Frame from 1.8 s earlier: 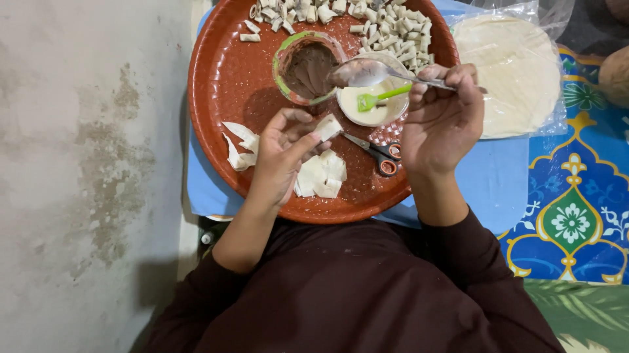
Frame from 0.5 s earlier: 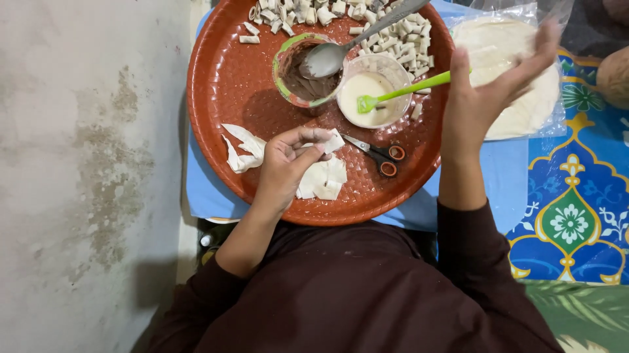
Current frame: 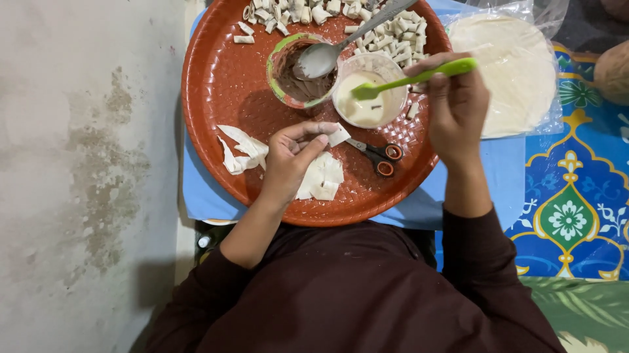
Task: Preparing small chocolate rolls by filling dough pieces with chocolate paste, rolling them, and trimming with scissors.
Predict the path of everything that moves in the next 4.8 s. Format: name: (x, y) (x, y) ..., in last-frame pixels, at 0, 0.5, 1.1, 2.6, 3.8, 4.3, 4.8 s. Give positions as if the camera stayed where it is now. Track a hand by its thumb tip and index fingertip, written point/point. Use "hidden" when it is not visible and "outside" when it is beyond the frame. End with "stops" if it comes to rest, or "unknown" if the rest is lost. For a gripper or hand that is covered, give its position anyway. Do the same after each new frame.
green silicone pastry brush: (413, 79) (419, 68) (413, 75) (403, 87) (403, 95) (415, 109) (427, 112)
left hand: (327, 137)/(335, 126) (325, 138)/(333, 127) (325, 139)/(332, 129) (326, 136)/(327, 126) stops
right hand: (436, 69)/(427, 68) (442, 45)/(429, 48) (441, 39)/(431, 40) (433, 55)/(427, 59) (446, 69)/(442, 67) (466, 98)/(466, 89) (480, 98)/(476, 97)

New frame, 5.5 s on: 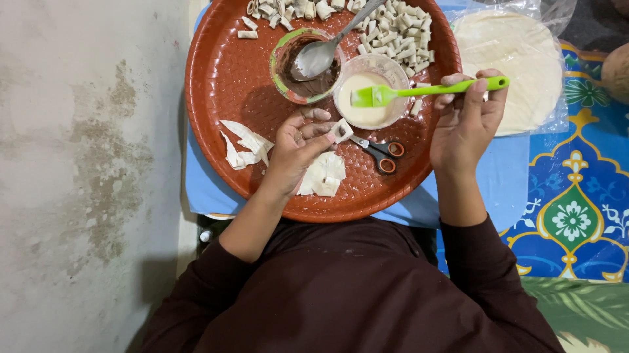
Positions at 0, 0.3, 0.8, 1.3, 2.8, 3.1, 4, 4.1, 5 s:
green silicone pastry brush: (429, 90) (418, 94) stops
small chocolate-filled dough piece: (341, 131) (340, 130) (340, 125) (343, 125) (351, 136) stops
left hand: (333, 137)/(325, 116) (333, 135)/(325, 114) (336, 131)/(335, 111) (330, 127)/(334, 110) (322, 137)/(336, 124) (317, 137)/(335, 124) (340, 152)/(351, 129) (342, 153)/(351, 130) (352, 151)/(348, 130)
right hand: (486, 83)/(484, 76) (442, 81)/(468, 72) (353, 136)/(350, 137) (356, 132)/(349, 135) (356, 141)/(356, 146) (355, 145)/(356, 149) (358, 149)/(365, 146) (359, 146)/(368, 143) (359, 143)/(371, 140)

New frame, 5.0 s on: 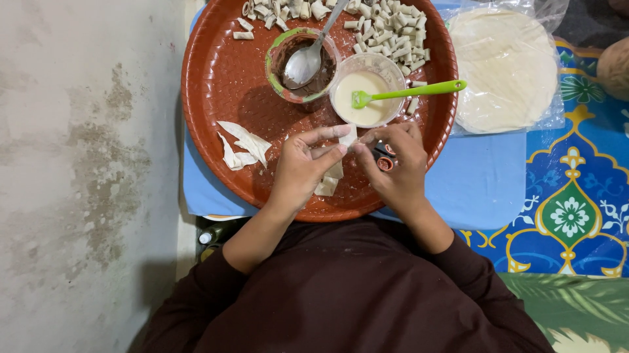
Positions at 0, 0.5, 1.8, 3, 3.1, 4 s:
left hand: (349, 150)/(345, 129) (345, 145)/(346, 125) (339, 140)/(348, 127) stops
right hand: (355, 142)/(367, 139) (357, 143)/(356, 148) (356, 142)/(356, 145) (356, 144)/(358, 145) (356, 144)/(359, 146) (357, 142)/(360, 139)

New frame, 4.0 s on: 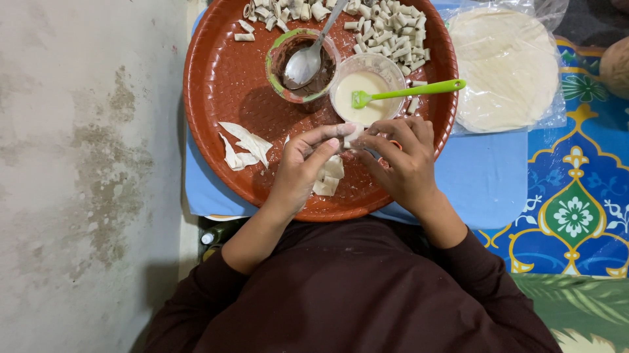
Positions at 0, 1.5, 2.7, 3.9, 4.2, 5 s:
left hand: (338, 139)/(351, 127) (333, 143)/(337, 122) (339, 140)/(347, 127) (354, 143)/(340, 109) (346, 135)/(337, 109) (343, 130)/(335, 112)
right hand: (356, 142)/(359, 139) (360, 134)/(358, 139) (362, 134)/(360, 142) (354, 141)/(361, 140) (431, 107)/(505, 90) (422, 89)/(410, 90)

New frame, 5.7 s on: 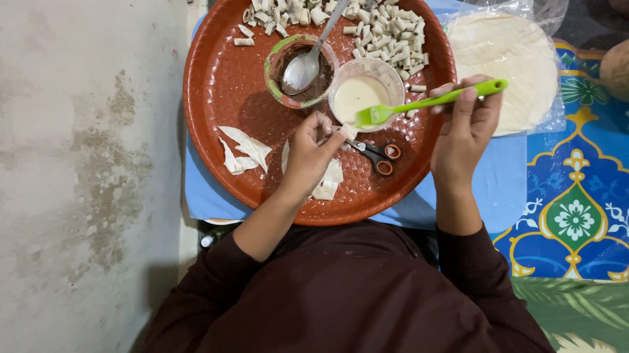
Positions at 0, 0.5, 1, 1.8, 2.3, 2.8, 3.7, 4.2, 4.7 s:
green silicone pastry brush: (430, 101) (430, 101) (409, 93) stops
left hand: (338, 134)/(324, 134) (339, 133)/(326, 133) (345, 135)/(330, 135) (343, 130)/(330, 131) (336, 135)/(332, 129) (333, 140)/(329, 129) (331, 145)/(332, 130) (333, 150)/(337, 130) (362, 136)/(366, 132)
right hand: (474, 88)/(469, 82) (475, 86)/(468, 81) (399, 111)/(424, 111) (357, 129)/(362, 129) (359, 127)/(362, 127) (357, 128)/(361, 131) (357, 129)/(359, 125) (358, 132)/(361, 127) (358, 134)/(356, 125)

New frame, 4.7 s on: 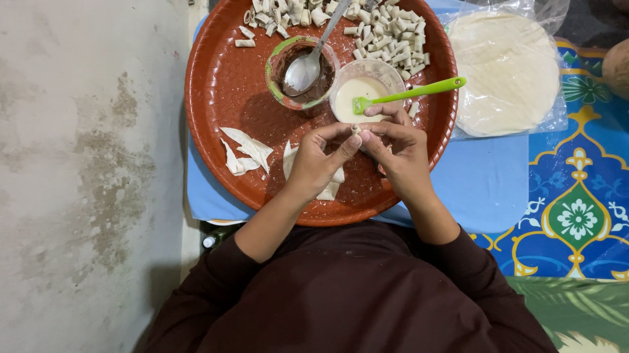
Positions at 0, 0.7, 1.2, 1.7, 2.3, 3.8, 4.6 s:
small chocolate-filled dough piece: (356, 130) (362, 134) (362, 134) (353, 128) (343, 122) (355, 130) (350, 126)
left hand: (363, 136)/(367, 132) (362, 139)/(362, 148) (362, 145)/(357, 152) (356, 135)/(357, 143) (344, 129)/(346, 134) (345, 132)/(359, 148) (348, 130)/(347, 124)
right hand: (359, 134)/(358, 125) (374, 135)/(365, 122) (376, 137)/(366, 127) (378, 108)/(353, 94) (376, 69)/(354, 80) (363, 137)/(358, 90) (348, 132)/(375, 104)

